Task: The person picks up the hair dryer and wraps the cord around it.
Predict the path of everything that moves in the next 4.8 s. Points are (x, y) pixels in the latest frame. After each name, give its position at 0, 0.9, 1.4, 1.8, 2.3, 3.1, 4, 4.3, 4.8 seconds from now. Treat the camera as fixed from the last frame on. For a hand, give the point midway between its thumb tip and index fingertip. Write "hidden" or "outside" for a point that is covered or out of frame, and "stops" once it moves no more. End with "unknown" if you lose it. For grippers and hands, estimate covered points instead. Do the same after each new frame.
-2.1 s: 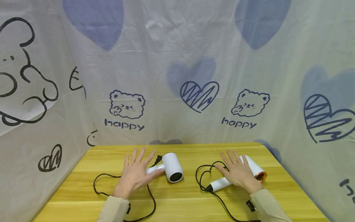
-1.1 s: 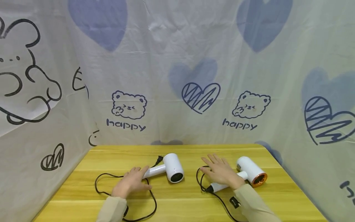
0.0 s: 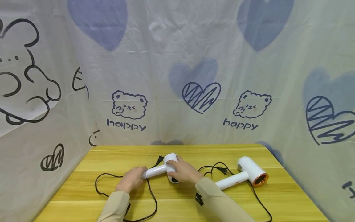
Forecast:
white hair dryer with black grille: (169, 168) (182, 158) (196, 150) (201, 154) (205, 150) (202, 160) (204, 160) (206, 155) (212, 153)
left hand: (145, 173) (160, 160) (162, 155) (167, 153) (161, 146) (171, 157) (170, 154) (172, 155) (175, 153)
right hand: (166, 164) (185, 147) (195, 143) (190, 149) (195, 148) (188, 156) (191, 158) (194, 151) (200, 152)

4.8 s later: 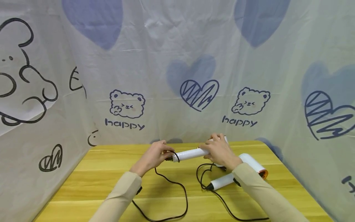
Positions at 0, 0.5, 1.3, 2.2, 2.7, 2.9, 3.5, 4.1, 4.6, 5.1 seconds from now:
white hair dryer with black grille: (211, 151) (210, 152) (211, 149) (214, 148) (212, 147) (212, 148) (218, 141) (217, 146) (214, 149) (217, 145)
left hand: (174, 151) (172, 146) (174, 148) (177, 152) (179, 145) (177, 145) (175, 152) (180, 147) (177, 147) (175, 153)
right hand: (198, 150) (197, 150) (197, 146) (197, 147) (198, 147) (198, 146) (201, 137) (201, 145) (201, 148) (202, 138)

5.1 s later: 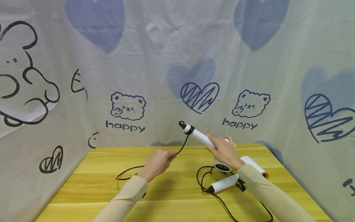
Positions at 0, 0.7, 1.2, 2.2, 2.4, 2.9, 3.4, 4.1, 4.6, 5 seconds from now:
white hair dryer with black grille: (217, 147) (224, 150) (217, 155) (212, 151) (216, 149) (224, 148) (223, 151) (212, 157) (219, 152) (217, 154)
left hand: (175, 155) (183, 160) (179, 146) (172, 152) (172, 153) (179, 158) (183, 147) (178, 147) (171, 150) (170, 154)
right hand: (203, 140) (207, 148) (201, 155) (198, 146) (202, 141) (207, 143) (205, 149) (200, 156) (205, 145) (207, 142)

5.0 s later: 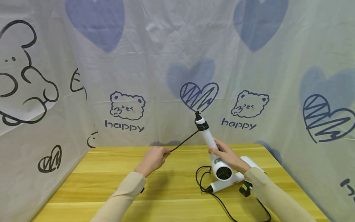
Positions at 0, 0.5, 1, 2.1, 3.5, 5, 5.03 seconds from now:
white hair dryer with black grille: (216, 154) (222, 154) (227, 152) (211, 158) (216, 157) (216, 162) (216, 162)
left hand: (169, 154) (174, 156) (183, 152) (173, 145) (180, 156) (183, 144) (182, 144)
right hand: (206, 142) (211, 141) (208, 147) (198, 158) (201, 145) (200, 160) (200, 160)

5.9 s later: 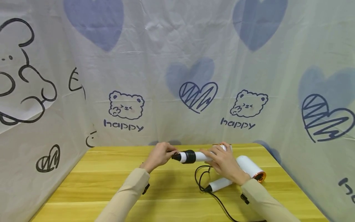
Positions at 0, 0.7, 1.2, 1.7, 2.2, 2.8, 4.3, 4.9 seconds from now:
white hair dryer with black grille: (215, 157) (219, 155) (220, 156) (214, 160) (211, 160) (213, 160) (207, 161) (191, 160)
left hand: (178, 151) (184, 159) (188, 159) (184, 151) (182, 151) (178, 152) (184, 158) (172, 158)
right hand: (200, 154) (204, 145) (202, 152) (197, 158) (196, 160) (197, 155) (189, 158) (178, 157)

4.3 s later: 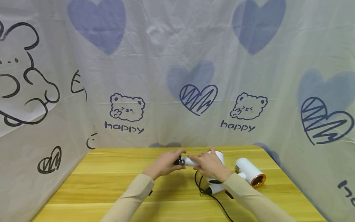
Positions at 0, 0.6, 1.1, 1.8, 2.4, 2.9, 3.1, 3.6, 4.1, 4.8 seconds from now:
white hair dryer with black grille: (207, 163) (191, 162) (178, 161) (160, 167) (156, 170) stops
left hand: (185, 159) (173, 159) (159, 159) (141, 165) (138, 169) (137, 176) (137, 177) (147, 166) (163, 165) (187, 175)
right hand: (189, 160) (178, 159) (171, 158) (156, 162) (154, 164) (159, 163) (165, 162) (180, 164) (197, 164) (231, 155)

